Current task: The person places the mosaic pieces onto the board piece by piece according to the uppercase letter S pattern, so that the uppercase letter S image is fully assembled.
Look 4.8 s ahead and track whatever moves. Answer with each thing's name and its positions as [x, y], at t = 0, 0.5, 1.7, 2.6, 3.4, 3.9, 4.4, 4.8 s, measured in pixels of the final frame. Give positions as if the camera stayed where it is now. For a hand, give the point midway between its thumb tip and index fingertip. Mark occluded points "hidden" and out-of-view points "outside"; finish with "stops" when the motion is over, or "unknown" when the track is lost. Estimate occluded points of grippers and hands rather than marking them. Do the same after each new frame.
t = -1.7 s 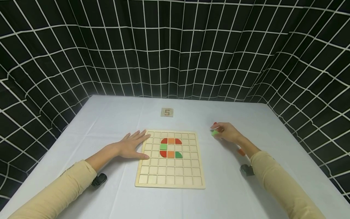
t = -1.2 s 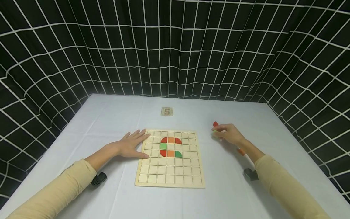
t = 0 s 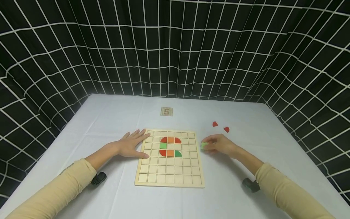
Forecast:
light green square tile: [203, 146] [196, 153] [184, 157] [180, 157] stops
right hand: [206, 146] [198, 152] [186, 157] [184, 156] [191, 147] [210, 134] [225, 126] [234, 123]

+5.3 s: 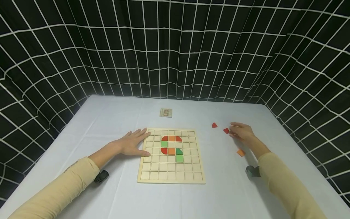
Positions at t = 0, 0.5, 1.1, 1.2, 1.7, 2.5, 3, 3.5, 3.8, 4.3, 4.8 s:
red quarter-circle tile: [226, 131] [226, 130] [226, 127] [227, 127] [224, 132] [209, 143] [202, 149] [195, 155] [190, 160] [184, 165] [183, 166]
right hand: [234, 126] [230, 128] [228, 128] [229, 128] [227, 129] [212, 142] [204, 149] [197, 155] [192, 161] [187, 164] [186, 165]

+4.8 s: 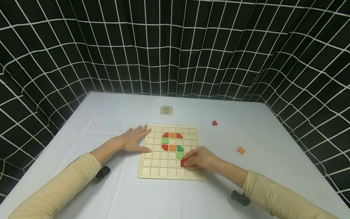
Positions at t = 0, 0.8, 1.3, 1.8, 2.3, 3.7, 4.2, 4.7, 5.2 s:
orange square tile: [241, 150] [241, 150] [241, 150] [241, 150] [241, 150] [241, 150] [241, 149] [242, 148] [233, 147]
right hand: [187, 162] [185, 162] [184, 162] [187, 152] [207, 134] [244, 147] [242, 149] [242, 148] [233, 145]

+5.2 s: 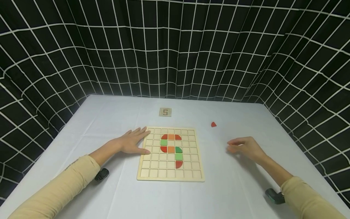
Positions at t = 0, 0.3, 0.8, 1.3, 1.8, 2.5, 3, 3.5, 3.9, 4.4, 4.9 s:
orange square tile: [231, 148] [224, 148] [208, 149] [196, 148] [185, 151] [175, 158] [171, 161] [171, 162] stops
right hand: [231, 146] [224, 145] [209, 146] [197, 146] [185, 149] [175, 157] [171, 161] [172, 162] [172, 163] [171, 160] [182, 135]

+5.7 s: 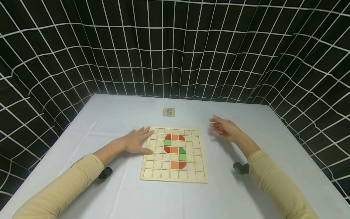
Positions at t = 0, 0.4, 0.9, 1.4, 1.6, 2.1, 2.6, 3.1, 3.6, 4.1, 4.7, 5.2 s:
red quarter-circle tile: [217, 125] [217, 125] [217, 125] [216, 125] [216, 125] [216, 125] [211, 130] [201, 136] [189, 144] [177, 153] [168, 162] [166, 165]
right hand: [215, 119] [224, 121] [224, 125] [221, 126] [220, 126] [218, 125] [212, 127] [202, 133] [189, 140] [178, 149] [169, 158] [166, 163]

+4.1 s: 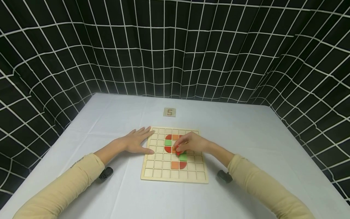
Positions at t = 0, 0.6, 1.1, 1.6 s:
red quarter-circle tile: [178, 153] [169, 162] [167, 165] hidden
right hand: [178, 149] [170, 158] [167, 163] unknown

